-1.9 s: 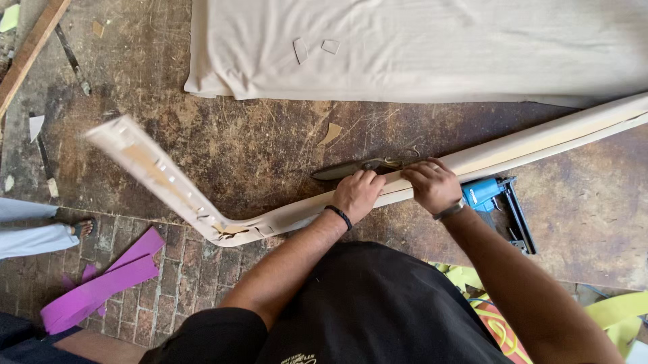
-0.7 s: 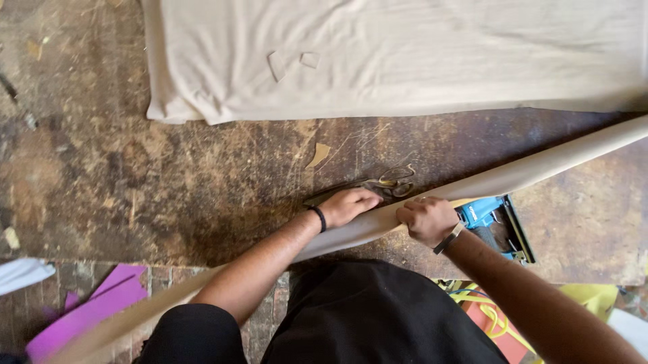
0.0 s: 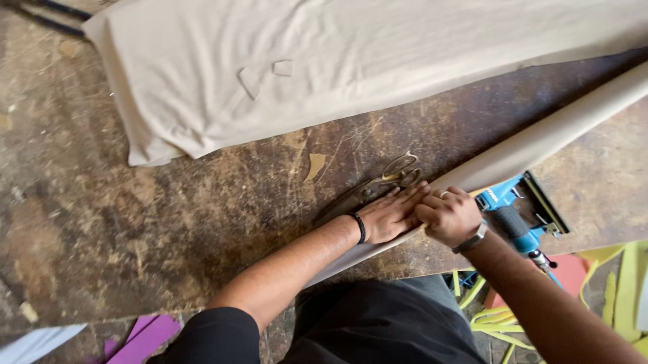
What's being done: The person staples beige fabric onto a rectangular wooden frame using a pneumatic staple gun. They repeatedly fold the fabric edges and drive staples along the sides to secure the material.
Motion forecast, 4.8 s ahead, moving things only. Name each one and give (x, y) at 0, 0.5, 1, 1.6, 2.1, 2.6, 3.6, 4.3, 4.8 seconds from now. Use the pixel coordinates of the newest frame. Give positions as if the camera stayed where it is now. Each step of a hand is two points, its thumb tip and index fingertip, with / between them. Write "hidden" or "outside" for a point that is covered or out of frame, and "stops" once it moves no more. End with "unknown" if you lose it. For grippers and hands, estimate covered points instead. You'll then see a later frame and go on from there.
U-shaped wooden frame covered in beige fabric: (451, 188) (464, 185) (480, 175) (466, 177) (483, 179) (475, 180) (472, 179) (486, 173) (489, 173)
blue pneumatic staple gun: (518, 210) (518, 210) (493, 241) (435, 243) (531, 222) (533, 227) (533, 227) (523, 222) (438, 260)
left hand: (422, 221)/(427, 187) (415, 220)/(439, 183) (407, 215)/(429, 174) (403, 217)/(432, 173) (410, 219)/(443, 184) (421, 204)/(431, 184) (410, 225)/(421, 190) (380, 231)/(406, 194) (376, 231)/(400, 191)
right hand: (431, 221)/(429, 219) (454, 226)/(459, 218) (477, 249)/(498, 226) (444, 263)/(448, 235) (491, 241)/(510, 218) (403, 227)/(393, 224) (413, 218)/(402, 221) (487, 230)/(533, 213) (421, 266)/(419, 259)

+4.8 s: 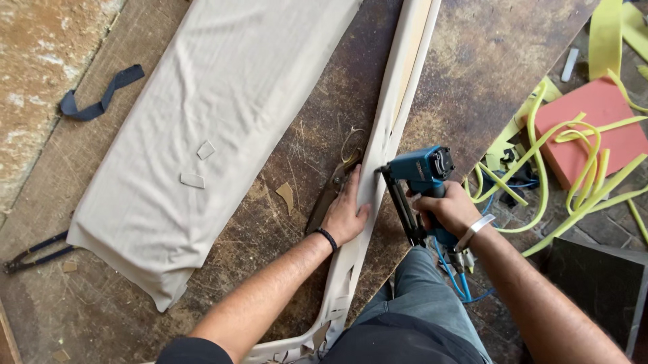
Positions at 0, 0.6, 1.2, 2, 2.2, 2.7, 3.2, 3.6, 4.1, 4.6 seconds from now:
U-shaped wooden frame covered in beige fabric: (397, 96) (397, 99) (406, 91) (406, 117) (400, 122) (399, 127) (408, 118) (402, 125) (399, 127) (404, 138)
blue pneumatic staple gun: (420, 187) (407, 206) (472, 117) (472, 117) (472, 117) (472, 117) (472, 117) (464, 125) (439, 184) (421, 238)
left hand: (366, 208)/(354, 166) (369, 213)/(353, 163) (378, 207)/(368, 165) (351, 273)/(343, 245) (357, 275)/(352, 245) (379, 259)/(370, 218) (386, 225)/(375, 188) (370, 258)/(362, 217) (369, 253)/(361, 212) (370, 264)/(362, 215)
right hand: (415, 203)/(411, 199) (404, 229)/(416, 228) (425, 191)/(426, 179) (388, 227)/(381, 234) (389, 229)/(383, 234) (385, 222)/(385, 226) (390, 213)/(389, 216) (447, 150)/(476, 104) (440, 208)/(448, 171) (420, 255)/(428, 252)

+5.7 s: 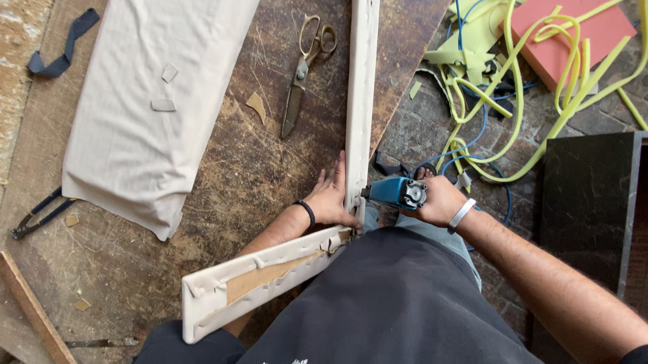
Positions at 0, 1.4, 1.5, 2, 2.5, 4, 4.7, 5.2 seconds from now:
U-shaped wooden frame covered in beige fabric: (364, 35) (355, 10) (349, 15) (343, 27) (334, 42) (347, 68) (350, 61) (333, 62)
blue pneumatic staple gun: (400, 193) (419, 170) (416, 169) (415, 173) (411, 174) (446, 112) outside outside
left hand: (361, 229)/(337, 152) (279, 212)/(246, 211) (283, 210)/(247, 210) (275, 210)/(232, 204) (321, 156)/(279, 146) (330, 139)/(296, 106) (311, 130)/(299, 108) (290, 122)/(293, 119)
right hand: (402, 211)/(412, 201) (432, 182)/(447, 169) (431, 181)/(444, 166) (430, 185)/(445, 167) (428, 185)/(444, 168) (449, 138)/(448, 111) (443, 23)/outside outside

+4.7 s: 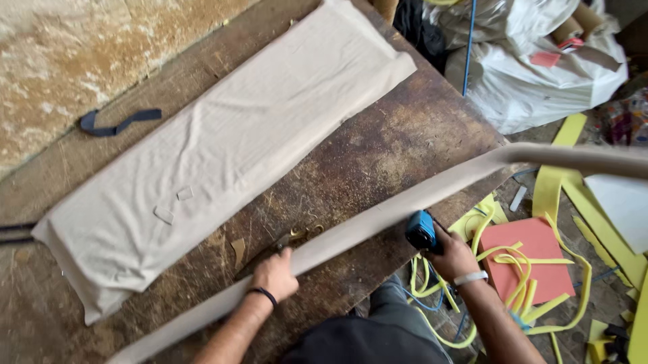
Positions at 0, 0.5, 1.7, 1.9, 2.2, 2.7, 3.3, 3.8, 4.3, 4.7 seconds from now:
U-shaped wooden frame covered in beige fabric: (344, 238) (332, 225) (333, 232) (336, 231) (302, 240) (246, 288) (214, 272) (194, 293) (241, 283) (237, 256)
blue pneumatic staple gun: (427, 233) (440, 211) (433, 203) stops
left hand: (286, 279)/(286, 252) (273, 260)/(278, 254) (286, 242)/(284, 261) (275, 253)/(279, 264) (256, 287)/(228, 266) (221, 330)/(180, 306) outside/(228, 363) outside/(213, 324) (206, 355)/(137, 326) outside
right hand: (423, 253)/(434, 222) (438, 231)/(422, 203) (375, 219)/(337, 190) (381, 223)/(346, 198) (351, 231)/(315, 201) (307, 273)/(268, 244) (278, 283)/(253, 254) (70, 280)/(152, 195) (173, 334)/(318, 194) (163, 324)/(239, 252)

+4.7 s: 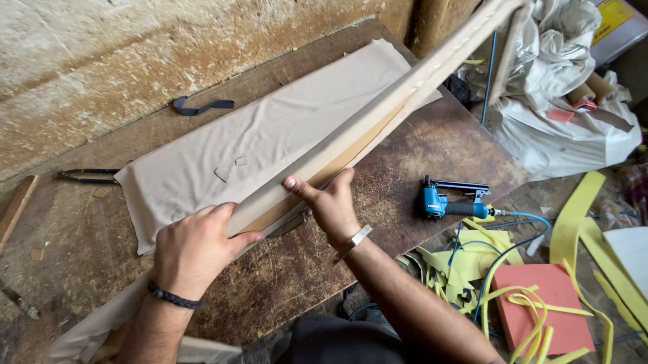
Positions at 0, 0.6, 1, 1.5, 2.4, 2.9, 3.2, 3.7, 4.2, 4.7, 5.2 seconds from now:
U-shaped wooden frame covered in beige fabric: (339, 152) (262, 182) (260, 194) (314, 191) (354, 185) (337, 187) (314, 156) (316, 152) (310, 163) (296, 173) (265, 188)
blue pneumatic staple gun: (454, 200) (454, 200) (454, 200) (454, 200) (454, 200) (454, 200) (454, 200) (447, 199) (388, 189) (340, 189) (263, 244)
left hand: (264, 240)/(232, 211) (182, 250)/(167, 221) (150, 292)/(181, 222) (282, 178)/(320, 156) (383, 161)/(395, 131) (350, 171)/(366, 138) (316, 155)/(333, 111) (309, 168)/(332, 120) (300, 169)/(322, 127) (301, 181)/(336, 120) (240, 167)/(282, 155)
right hand: (291, 181)/(329, 168) (219, 205)/(274, 184) (286, 198)/(298, 192) (355, 160)/(344, 166) (389, 166)/(380, 162) (378, 167)/(364, 167) (348, 175)/(348, 180) (435, 221)/(446, 189) (377, 205)/(388, 183) (337, 199)/(343, 184) (265, 262)/(275, 250)

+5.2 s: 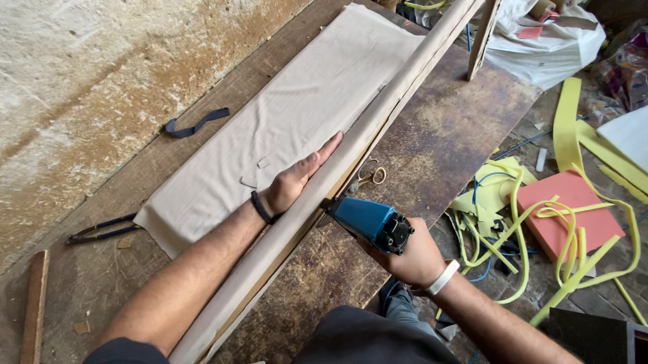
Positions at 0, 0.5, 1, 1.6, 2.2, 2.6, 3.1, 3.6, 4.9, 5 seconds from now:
U-shaped wooden frame covered in beige fabric: (336, 172) (332, 181) (326, 181) (335, 187) (319, 186) (330, 173) (311, 191) (320, 183) (328, 184) (326, 185)
blue pneumatic staple gun: (370, 224) (376, 207) (387, 180) (348, 265) (364, 225) (350, 232) (314, 301) (344, 249) (313, 305) (309, 301)
left hand: (312, 155)/(336, 135) (333, 176)/(338, 125) (324, 187)/(343, 122) (281, 208)/(308, 178) (302, 212)/(308, 160) (295, 219)/(314, 152) (255, 239)/(282, 206) (288, 250)/(289, 197) (274, 213)/(307, 192) (267, 211)/(305, 193)
right hand: (364, 245)/(365, 231) (373, 223)/(373, 202) (379, 192)/(379, 171) (350, 286)/(358, 279) (360, 239)/(360, 213) (351, 245)/(352, 217) (320, 320)/(328, 313) (341, 262)/(344, 229) (318, 324)/(325, 311) (318, 320)/(329, 309)

